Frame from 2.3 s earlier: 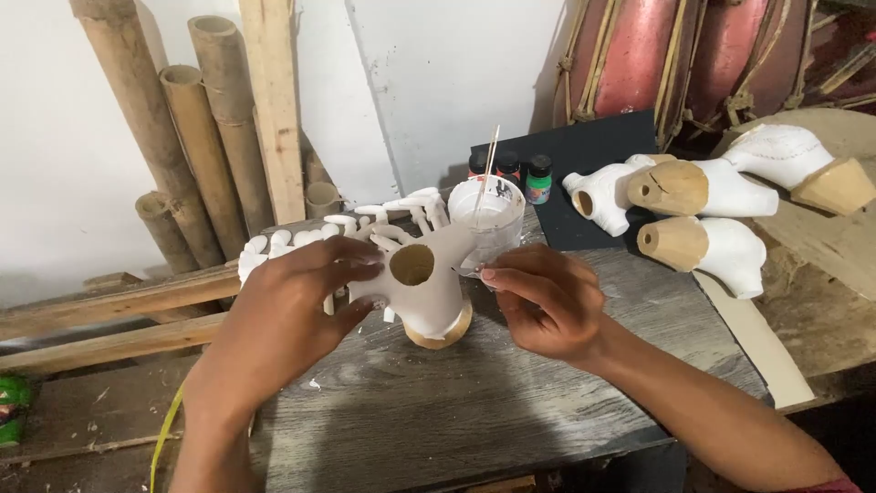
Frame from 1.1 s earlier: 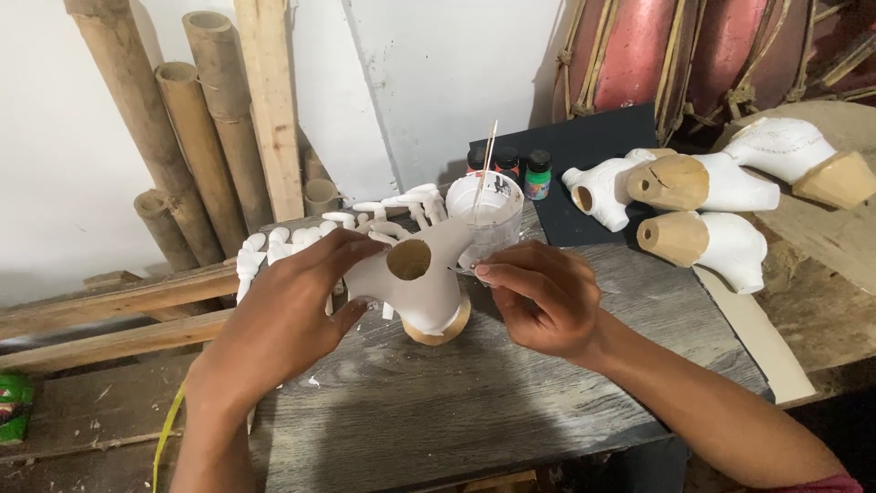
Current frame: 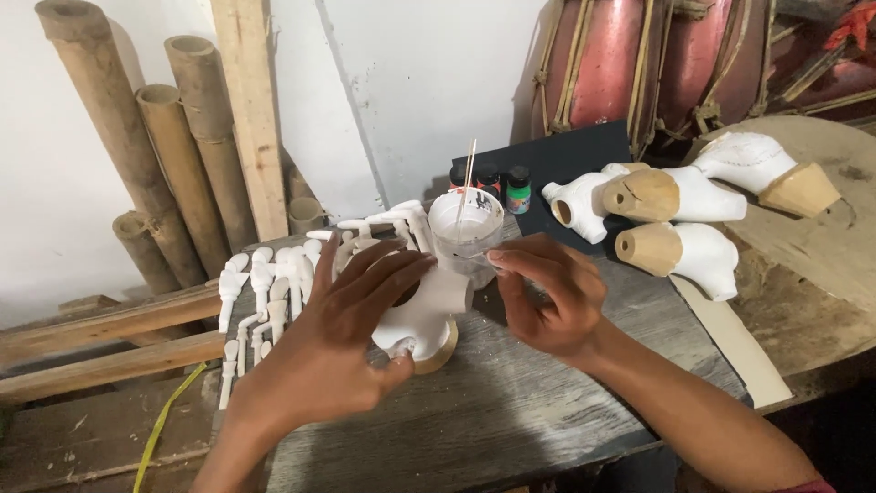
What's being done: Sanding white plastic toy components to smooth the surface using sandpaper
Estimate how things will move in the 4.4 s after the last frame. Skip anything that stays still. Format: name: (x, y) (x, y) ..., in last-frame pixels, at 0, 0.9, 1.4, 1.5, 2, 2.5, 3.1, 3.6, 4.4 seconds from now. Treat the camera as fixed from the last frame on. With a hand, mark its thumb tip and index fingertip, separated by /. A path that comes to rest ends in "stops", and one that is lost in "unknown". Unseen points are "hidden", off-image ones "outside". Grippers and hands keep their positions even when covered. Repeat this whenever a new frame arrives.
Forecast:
white puppet torso with wooden base: (423, 310) (410, 305) (407, 316) (412, 325) (445, 341) (406, 319) stops
gray sandpaper piece: (474, 257) (465, 262) (465, 265) (464, 265) (469, 261) (446, 261) (442, 262) (460, 251) (456, 321)
left hand: (417, 357)/(425, 267) (383, 349)/(413, 283) (414, 376)/(402, 265) (409, 374)/(420, 287) (421, 398)/(439, 301) (375, 357)/(410, 269) (417, 337)/(407, 264) (403, 345)/(397, 266) (417, 350)/(390, 279)
right hand: (507, 264)/(499, 258) (496, 271)/(489, 262) (494, 274)/(485, 263) (495, 272)/(485, 264) (497, 271)/(486, 263) (481, 275)/(464, 268) (464, 275)/(449, 271) (478, 262)/(477, 253) (446, 316)/(423, 302)

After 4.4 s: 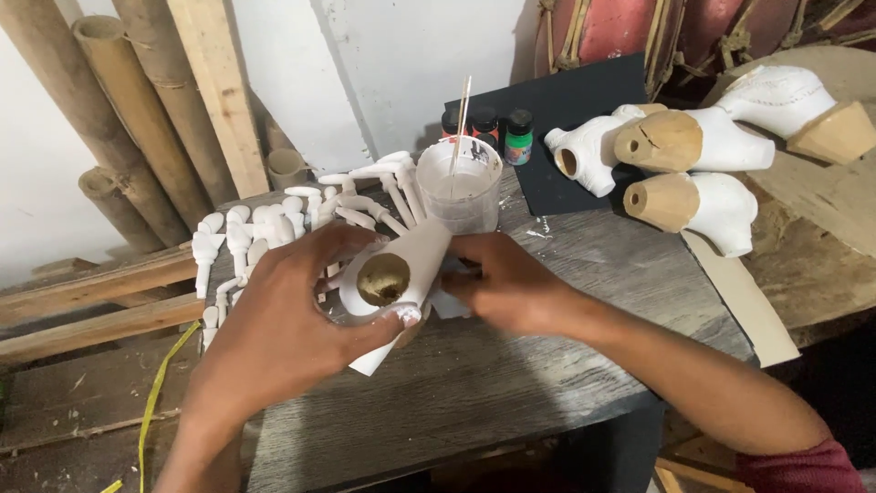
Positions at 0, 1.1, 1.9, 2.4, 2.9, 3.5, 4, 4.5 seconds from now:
white puppet torso with wooden base: (391, 288) (391, 292) (384, 296) (367, 280) (387, 278) (390, 281) (391, 275) (398, 276)
gray sandpaper piece: (452, 290) (461, 278) (445, 269) (437, 290) (441, 289) (445, 288) (444, 287) (441, 303)
left hand: (408, 329)/(376, 248) (391, 330)/(385, 250) (358, 340)/(384, 252) (349, 324)/(358, 249) (373, 318)/(383, 233) (377, 323)/(385, 225) (379, 322)/(383, 224) (374, 323)/(395, 231)
right hand: (441, 286)/(416, 270) (443, 252)/(429, 259) (435, 265)/(425, 265) (420, 289)/(413, 269) (422, 287)/(409, 261) (433, 291)/(419, 265) (435, 285)/(420, 255) (429, 302)/(414, 263)

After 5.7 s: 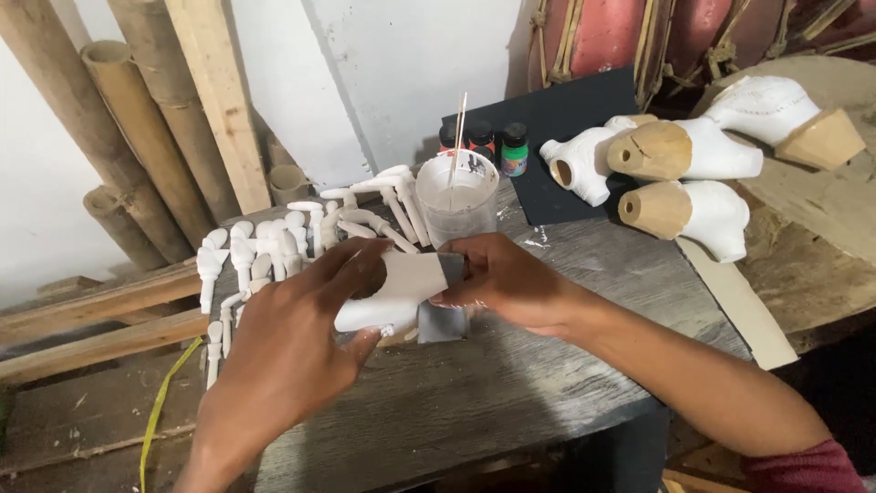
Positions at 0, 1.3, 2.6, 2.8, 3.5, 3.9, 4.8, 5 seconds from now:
left hand: (380, 337)/(390, 239) (374, 332)/(390, 245) (394, 328)/(389, 249) (398, 330)/(392, 239) (401, 330)/(392, 246) (402, 332)/(395, 249) (384, 330)/(399, 239) (389, 332)/(406, 241)
right hand: (431, 303)/(417, 276) (443, 295)/(427, 275) (432, 301)/(422, 274) (437, 298)/(430, 267) (435, 298)/(426, 270) (446, 292)/(425, 270) (441, 291)/(423, 267) (438, 299)/(420, 273)

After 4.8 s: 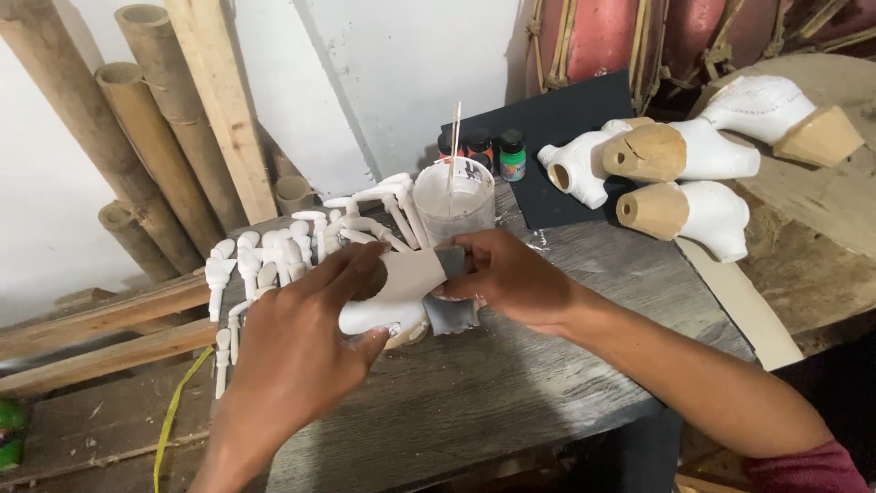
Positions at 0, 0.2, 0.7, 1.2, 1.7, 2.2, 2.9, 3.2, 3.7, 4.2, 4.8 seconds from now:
white puppet torso with wooden base: (396, 293) (399, 293) (396, 298) (393, 297) (390, 297) (374, 291) (371, 283) (376, 289) (374, 291) (381, 304) (381, 304)
gray sandpaper piece: (452, 294) (449, 302) (449, 303) (444, 303) (444, 300) (461, 295) (447, 358) (459, 352) (460, 314) (454, 265) (436, 256)
left hand: (380, 332)/(391, 244) (385, 335)/(398, 246) (384, 339)/(394, 247) (377, 338)/(387, 255) (379, 341)/(384, 253) (361, 333)/(345, 238) (372, 325)/(348, 241) (375, 331)/(355, 239) (370, 332)/(352, 237) (371, 347)/(377, 251) (365, 348)/(373, 289)
right hand: (435, 293)/(417, 271) (433, 302)/(416, 276) (432, 304)/(414, 281) (430, 301)/(421, 289) (428, 302)/(411, 271) (458, 298)/(418, 245) (438, 359)/(402, 268) (447, 356)/(410, 278) (447, 306)/(410, 263) (442, 259)/(430, 239) (434, 276)/(423, 216)

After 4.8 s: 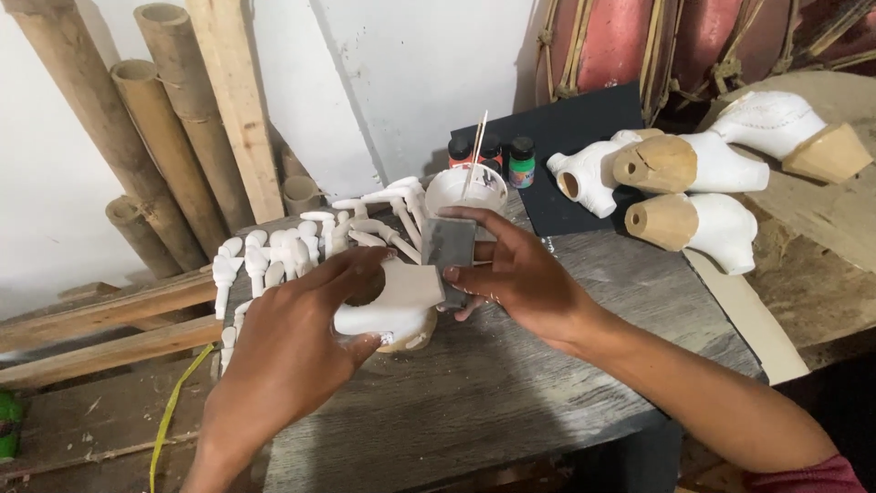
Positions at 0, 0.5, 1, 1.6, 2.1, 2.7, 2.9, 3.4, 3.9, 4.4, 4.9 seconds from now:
gray sandpaper piece: (449, 257) (450, 281) (452, 298) (455, 295) (454, 290) (456, 289) (453, 282) (472, 284) (468, 257) stops
left hand: (376, 347)/(386, 288) (363, 352)/(399, 264) (365, 354)/(392, 276) (376, 347)/(398, 275) (377, 346)/(405, 274) (377, 345)/(404, 269) (378, 348)/(409, 274) (356, 339)/(395, 250) (364, 339)/(431, 275) (432, 337)/(435, 271) (402, 306)/(437, 286)
right hand: (447, 278)/(436, 218) (448, 281)/(437, 307) (445, 281)/(441, 332) (448, 274)/(432, 319) (450, 270)/(433, 308) (450, 262)/(436, 309) (452, 257)/(443, 306) (471, 263)/(508, 310) (465, 257)/(457, 276) (465, 256)/(452, 268) (464, 257)/(446, 254)

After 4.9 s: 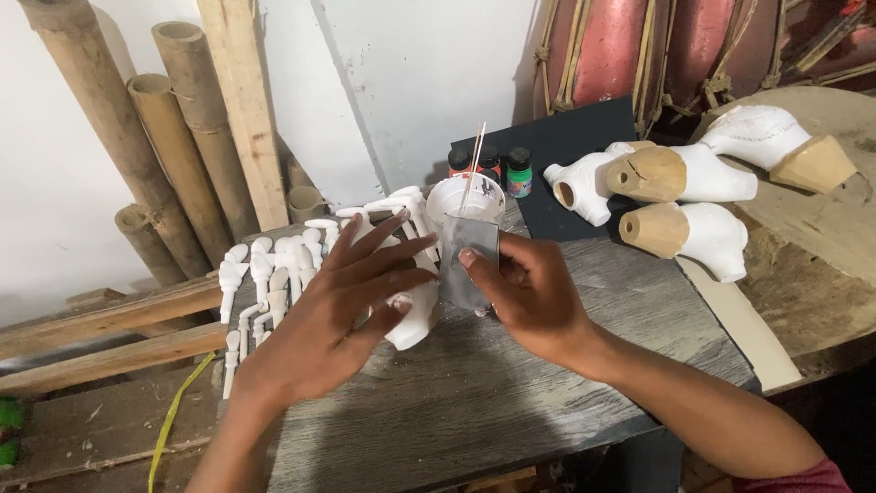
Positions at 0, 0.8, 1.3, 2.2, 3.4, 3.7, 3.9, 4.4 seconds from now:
white puppet torso with wooden base: (405, 299) (402, 284) (394, 279) (388, 270) (394, 272) stops
gray sandpaper piece: (468, 262) (459, 260) (449, 270) (440, 266) (442, 263) (442, 266) (440, 266) (426, 263)
left hand: (405, 303)/(439, 286) (384, 324)/(411, 241) (369, 310)/(372, 245) (393, 308)/(369, 233) (359, 259)/(364, 241) (362, 265)/(359, 242) (362, 268)/(357, 241) (379, 274)/(378, 213)
right hand: (465, 259)/(447, 257) (454, 271)/(441, 250) (444, 280)/(444, 270) (449, 282)/(431, 258) (446, 270)/(419, 256) (446, 269)/(421, 258) (442, 270)/(418, 263) (441, 282)/(425, 257)

